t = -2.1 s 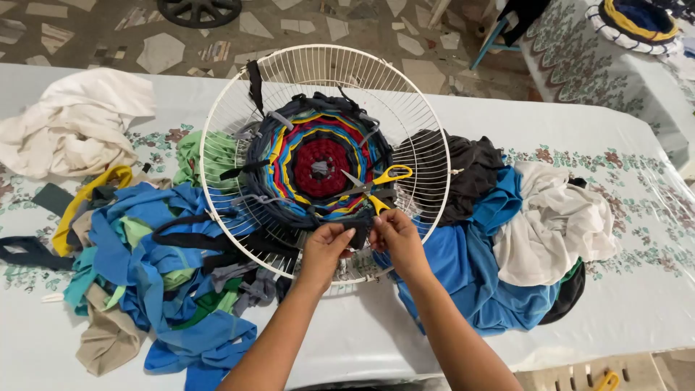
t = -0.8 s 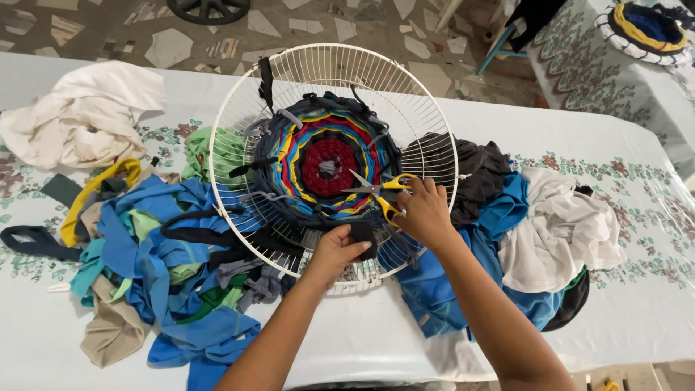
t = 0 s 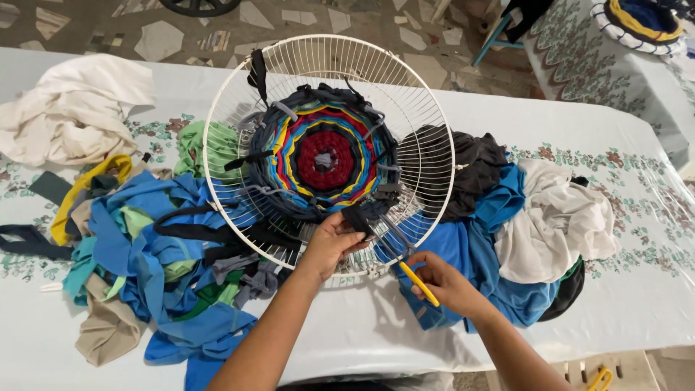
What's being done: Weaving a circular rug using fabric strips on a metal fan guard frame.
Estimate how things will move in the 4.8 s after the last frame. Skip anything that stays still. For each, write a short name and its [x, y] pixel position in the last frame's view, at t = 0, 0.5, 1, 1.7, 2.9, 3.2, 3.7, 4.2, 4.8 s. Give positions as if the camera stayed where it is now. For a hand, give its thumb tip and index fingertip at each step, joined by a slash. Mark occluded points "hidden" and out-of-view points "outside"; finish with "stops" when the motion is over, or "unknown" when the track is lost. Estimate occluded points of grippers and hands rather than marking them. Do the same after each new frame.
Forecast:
yellow-handled scissors: [406, 269] [402, 281] [393, 273] [391, 272] [394, 275] [398, 276] [398, 278] [404, 277] [405, 283]
left hand: [361, 235]/[361, 215] [361, 234]/[360, 214] [361, 235]/[360, 214] [364, 237]/[364, 215] [365, 239]/[372, 221] [370, 244]/[378, 239] [369, 244]/[382, 238] [370, 241]/[375, 242] [363, 233]/[369, 235]
right hand: [409, 291]/[410, 271] [406, 303]/[398, 275] [394, 289]/[387, 266] [391, 287]/[386, 265] [393, 288]/[386, 272] [400, 287]/[391, 274] [402, 290]/[391, 279] [410, 286]/[396, 277] [406, 298]/[400, 278]

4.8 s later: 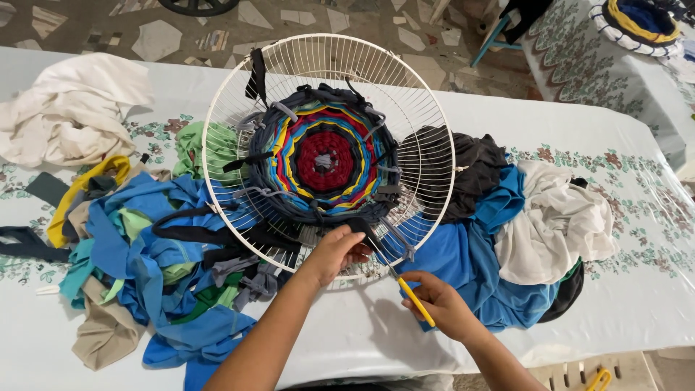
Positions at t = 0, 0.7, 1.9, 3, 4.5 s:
yellow-handled scissors: [404, 285] [397, 280] [394, 279] [393, 272] [405, 259]
dark gray fabric strip: [362, 229] [360, 232] [361, 233] [359, 233] [371, 246]
left hand: [361, 235]/[368, 236] [365, 246]/[371, 231] [365, 250]/[371, 227] [365, 249]/[371, 225] [379, 261]/[381, 261]
right hand: [404, 300]/[398, 280] [399, 295]/[392, 277] [394, 292]/[389, 275] [392, 285]/[387, 271] [410, 267]/[402, 262]

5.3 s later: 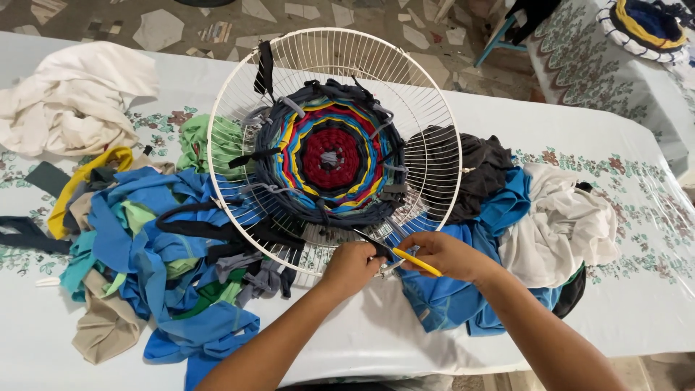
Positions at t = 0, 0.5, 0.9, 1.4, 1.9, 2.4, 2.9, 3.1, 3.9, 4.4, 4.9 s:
yellow-handled scissors: [403, 255] [391, 256] [393, 249] [397, 248] [390, 246] [399, 179] [405, 193] stops
dark gray fabric strip: [379, 248] [373, 240] [378, 244] [379, 244] [378, 244] [377, 238] [372, 235] [368, 238] [353, 205] [346, 205] [347, 209]
left hand: [383, 260]/[376, 262] [382, 261]/[374, 260] [384, 259]/[377, 261] [385, 260]/[377, 262] [383, 260]/[375, 263] [383, 256]/[374, 261] [385, 255]/[374, 256] [374, 262]/[366, 259] [339, 221]/[339, 216] [341, 227]/[343, 218] [347, 228]/[342, 208]
right hand: [407, 258]/[397, 253] [397, 270]/[395, 246] [396, 261]/[393, 249] [399, 255]/[390, 251] [394, 257]/[390, 248] [416, 195]/[410, 167] [373, 234]/[379, 238] [377, 216]/[373, 229] [361, 205]/[359, 200] [349, 212]/[351, 210] [358, 226]/[348, 222]

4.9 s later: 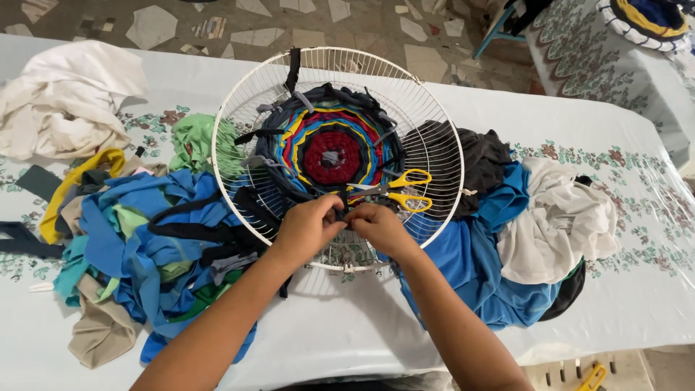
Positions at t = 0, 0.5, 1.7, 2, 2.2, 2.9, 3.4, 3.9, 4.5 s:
dark gray fabric strip: [344, 207] [344, 215] [349, 208] [348, 204] [350, 204] [346, 220] [350, 222] [348, 219] [341, 216]
left hand: [344, 227]/[339, 207] [327, 230]/[328, 221] [334, 218]/[337, 214] [338, 223]/[338, 214] [344, 215]/[341, 213] [336, 262]/[337, 253] [335, 239]/[338, 229] [341, 220]/[340, 209] [340, 234]/[326, 225]
right hand: [355, 224]/[346, 221] [359, 214]/[355, 207] [354, 218]/[348, 203] [359, 208]/[349, 202] [357, 206]/[349, 202] [363, 214]/[367, 212] [362, 217]/[359, 212] [358, 209]/[346, 207] [351, 221]/[344, 215]

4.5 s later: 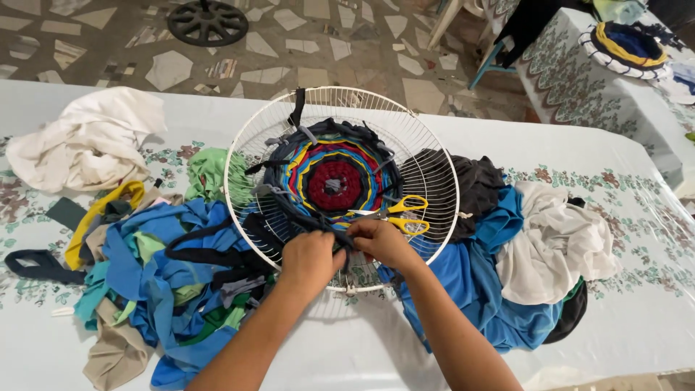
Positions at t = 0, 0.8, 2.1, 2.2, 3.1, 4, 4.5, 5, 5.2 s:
dark gray fabric strip: [344, 238] [349, 245] [356, 259] [357, 254] [367, 237] [369, 231] [371, 237] stops
left hand: [343, 255]/[330, 247] [338, 262]/[330, 262] [349, 282]/[340, 279] [349, 277]/[343, 275] [370, 249]/[373, 219] [365, 239]/[365, 232] [379, 251]/[364, 236] [367, 240]/[359, 232] [358, 231]/[357, 232]
right hand: [355, 242]/[347, 236] [374, 238]/[368, 235] [367, 264]/[368, 257] [366, 258]/[368, 252] [377, 244]/[376, 246] [375, 238]/[375, 227] [382, 233]/[373, 234] [377, 246]/[380, 240] [374, 250]/[378, 245]

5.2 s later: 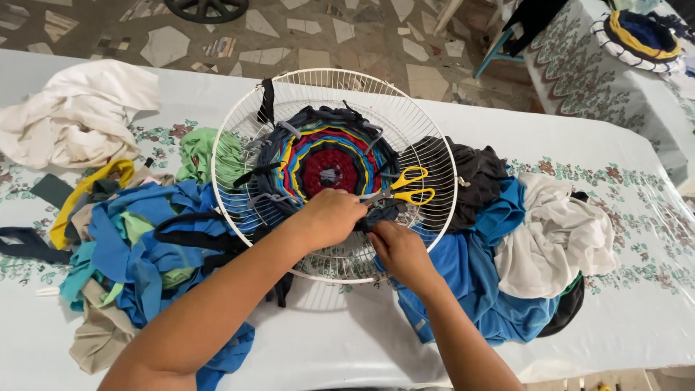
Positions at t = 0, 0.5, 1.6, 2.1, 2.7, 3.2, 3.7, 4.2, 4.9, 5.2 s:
dark gray fabric strip: [363, 224] [364, 221] [351, 224] [342, 223] [341, 225] [343, 221] [349, 225] [351, 227] [355, 237] [361, 235]
left hand: [355, 217]/[354, 218] [369, 196]/[351, 205] [349, 240]/[353, 231] [337, 228]/[337, 238] [338, 233]/[336, 213] [339, 226]/[342, 229] [342, 227]/[346, 230] [345, 239]/[339, 234] [345, 270]/[336, 267] [354, 264]/[347, 263]
right hand: [370, 238]/[375, 233] [365, 247]/[376, 252] [356, 228]/[356, 231] [349, 236]/[346, 227] [348, 234]/[345, 224] [349, 234]/[349, 220] [349, 236]/[357, 232] [358, 223]/[360, 232] [374, 203]/[373, 216] [381, 231]/[376, 223]

